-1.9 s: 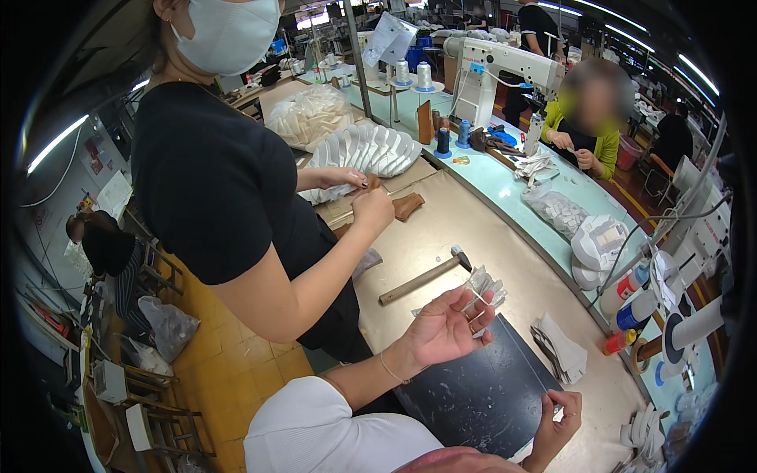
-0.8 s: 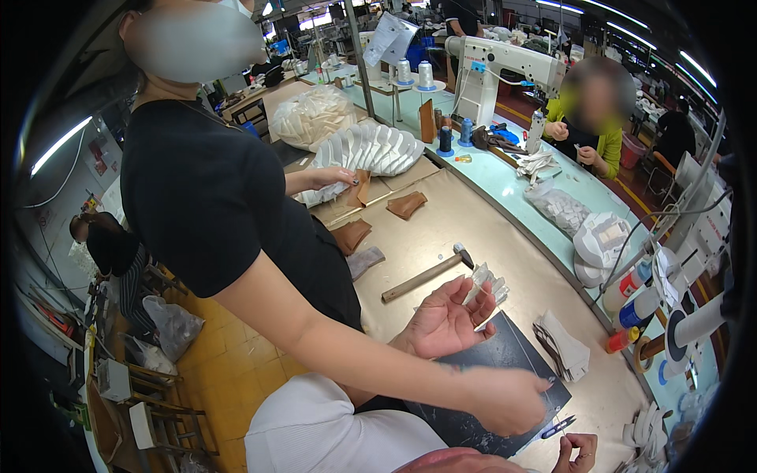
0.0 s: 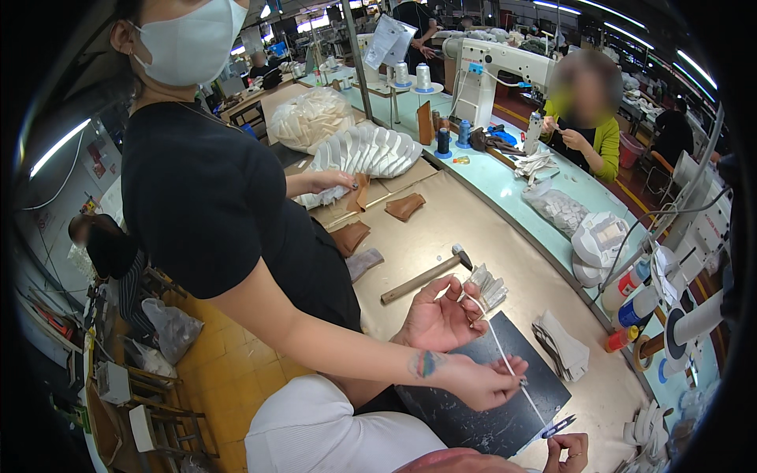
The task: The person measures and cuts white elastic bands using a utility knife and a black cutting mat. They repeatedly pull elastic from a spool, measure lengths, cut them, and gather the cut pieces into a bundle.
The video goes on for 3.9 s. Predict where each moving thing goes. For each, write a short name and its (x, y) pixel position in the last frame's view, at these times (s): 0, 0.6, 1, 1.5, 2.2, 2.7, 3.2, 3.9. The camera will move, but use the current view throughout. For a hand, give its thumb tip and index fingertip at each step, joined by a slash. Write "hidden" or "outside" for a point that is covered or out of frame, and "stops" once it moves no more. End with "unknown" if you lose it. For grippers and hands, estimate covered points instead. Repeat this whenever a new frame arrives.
white elastic band: (502, 352) (504, 354) (514, 350) (510, 361) (506, 418) (489, 438) (501, 420) (507, 377)
left hand: (505, 369)/(507, 362) (449, 285)/(453, 292) (452, 291)/(474, 301) (489, 330)/(492, 331) (480, 356)/(501, 350) (432, 314)/(443, 317) (445, 273)/(442, 267) (465, 290)/(479, 299)
right hand: (555, 439)/(559, 437) (553, 441)/(556, 439) (554, 440)/(557, 439) (534, 432)/(538, 432) (519, 465)/(522, 464) outside outside outside

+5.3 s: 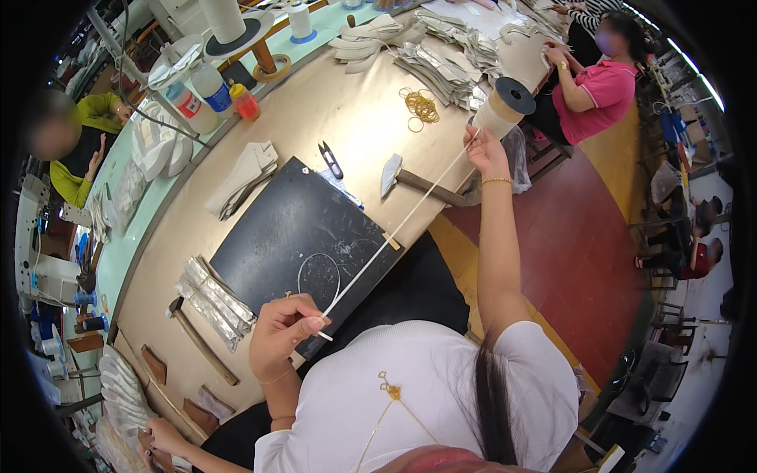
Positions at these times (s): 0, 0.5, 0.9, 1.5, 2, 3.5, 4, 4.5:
white elastic band: (349, 281) (383, 255) (372, 264) (301, 265) (365, 245) (268, 281) (326, 260) (364, 272)
left hand: (317, 316)/(318, 316) (379, 195)/(393, 193) (374, 200)/(389, 204) (170, 323)/(158, 294) (381, 179)/(398, 192) (173, 328)/(175, 313) (343, 175)/(358, 180) (377, 245)/(388, 247)
right hand: (481, 128)/(472, 128) (433, 266)/(418, 254) (390, 301)/(373, 284) (442, 139)/(430, 138) (348, 328)/(321, 309) (484, 134)/(470, 132) (391, 186)/(381, 185) (462, 180)/(444, 183)

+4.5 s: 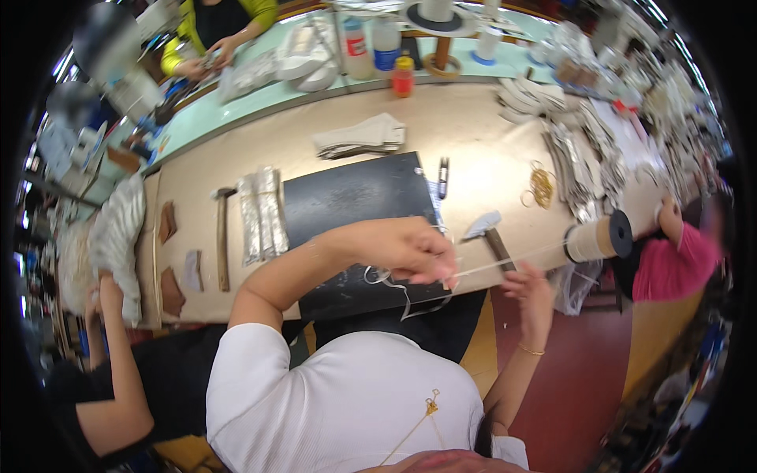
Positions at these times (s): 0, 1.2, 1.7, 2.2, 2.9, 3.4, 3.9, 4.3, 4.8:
white elastic band: (408, 287) (372, 266) (398, 267) (394, 270) (432, 285) (402, 226) (404, 273) (422, 281) (353, 250)
left hand: (443, 275)/(448, 283) (327, 295)/(327, 301) (484, 214)/(487, 243) (371, 289)/(389, 289) (526, 242)/(517, 261) (376, 317)/(398, 319) (471, 211)/(474, 234) (448, 249)/(461, 248) (355, 204)/(371, 198)
right hand: (533, 270)/(518, 262) (568, 255)/(557, 242) (418, 287)/(406, 266) (557, 269)/(539, 260) (409, 300)/(393, 287) (575, 253)/(565, 241) (497, 261)/(493, 238) (450, 306)/(438, 291) (554, 236)/(545, 229)

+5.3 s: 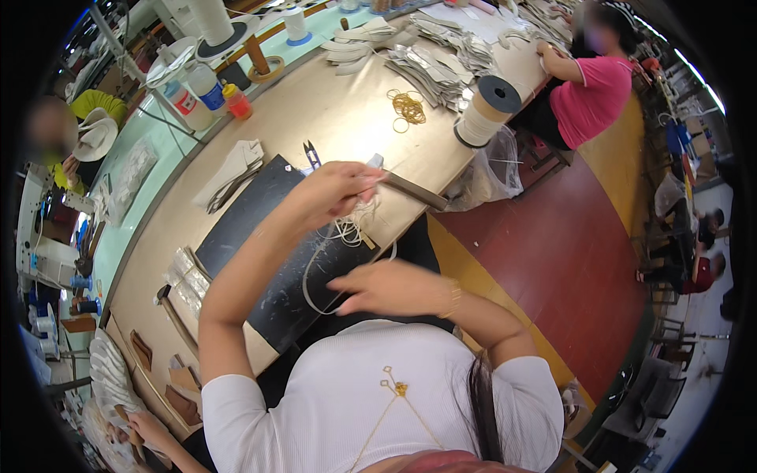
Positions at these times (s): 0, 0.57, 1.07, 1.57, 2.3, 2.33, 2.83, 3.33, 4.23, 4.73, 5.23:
white elastic band: (349, 231) (287, 276) (334, 240) (291, 269) (301, 303) (297, 302) (349, 243) (250, 294) (316, 248) (327, 254) (310, 252)
left hand: (375, 183)/(385, 182) (262, 227)/(279, 212) (348, 194)/(358, 200) (284, 190)/(297, 181) (261, 302)/(275, 254) (258, 287)/(269, 242) (393, 177)/(400, 162) (209, 299)/(176, 245) (289, 251)/(276, 190) (297, 266)/(281, 205) (320, 177)/(326, 171)
right hand: (352, 294)/(340, 280) (447, 138)/(438, 135) (358, 261)/(347, 262) (409, 153)/(399, 152) (479, 137)/(460, 131) (480, 137)/(462, 132) (325, 300)/(304, 285) (473, 129)/(461, 126) (479, 132)/(460, 132) (473, 121)/(467, 120) (341, 228)/(336, 223)

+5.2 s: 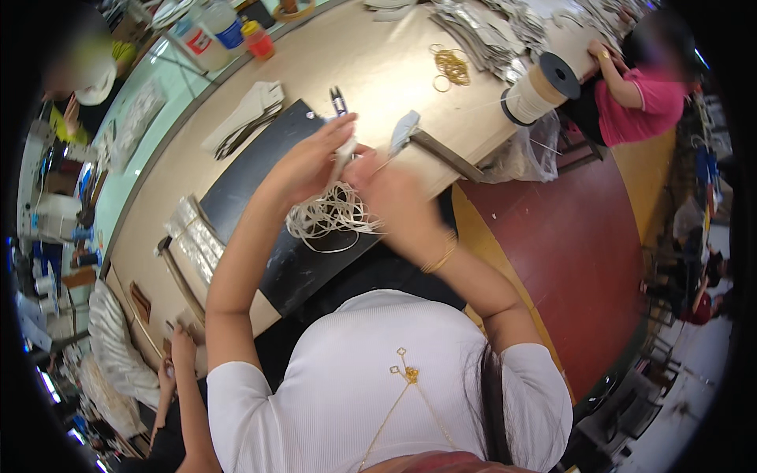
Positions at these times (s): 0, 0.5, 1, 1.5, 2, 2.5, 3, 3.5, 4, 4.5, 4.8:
white elastic band: (331, 210) (321, 214) (347, 192) (320, 216) (369, 185) (280, 219) (347, 170) (321, 180) (328, 167) (378, 165) (170, 252)
left hand: (354, 128)/(361, 122) (268, 228)/(275, 157) (366, 111)/(379, 109) (286, 245)/(290, 163) (430, 113)/(432, 114) (222, 254)/(190, 162) (392, 113)/(399, 100) (274, 192)/(270, 109) (298, 112)/(315, 99) (341, 154)/(338, 90) (132, 323)/(74, 266)
right hand: (369, 188)/(365, 182) (499, 140)/(480, 141) (392, 178)/(383, 165) (523, 125)/(507, 121) (383, 206)/(368, 187) (526, 105)/(507, 103) (393, 185)/(379, 170) (500, 151)/(484, 153) (433, 142)/(422, 134) (464, 171)/(448, 167) (533, 104)/(519, 97)

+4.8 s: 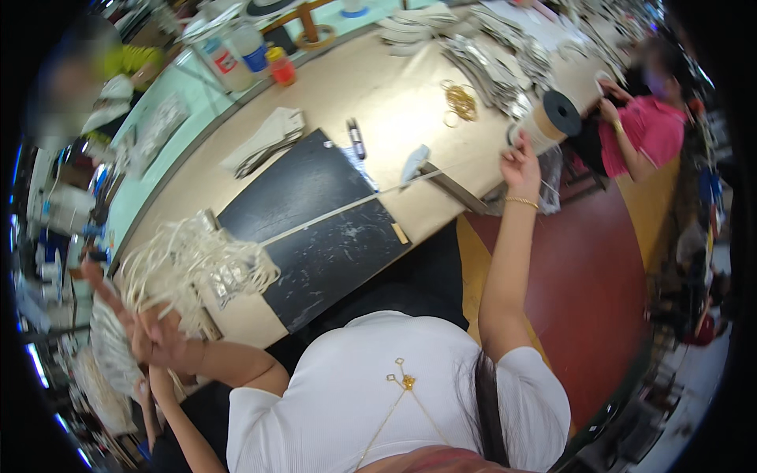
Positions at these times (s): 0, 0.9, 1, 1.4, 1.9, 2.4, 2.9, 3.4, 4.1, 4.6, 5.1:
white elastic band: (189, 266) (223, 218) (167, 288) (344, 209) (310, 204) (337, 190) (338, 188) (210, 216) (309, 215) (196, 257) (438, 207)
left hand: (147, 327)/(93, 267) (151, 282)/(117, 237) (116, 341)/(86, 323) (344, 145)/(358, 138) (260, 214)/(246, 142) (336, 150)/(338, 125) (261, 195)/(249, 121) (129, 226)/(138, 198) (240, 241)/(246, 226) (155, 283)/(134, 222) (403, 174)/(409, 135)
right hand: (531, 135)/(519, 129) (523, 163)/(504, 164) (530, 142)/(514, 138) (397, 207)/(387, 179) (517, 156)/(498, 155) (464, 165)/(456, 157) (470, 174)/(455, 180) (481, 132)/(466, 130) (489, 175)/(471, 176) (510, 138)/(497, 133) (382, 304)/(360, 288)

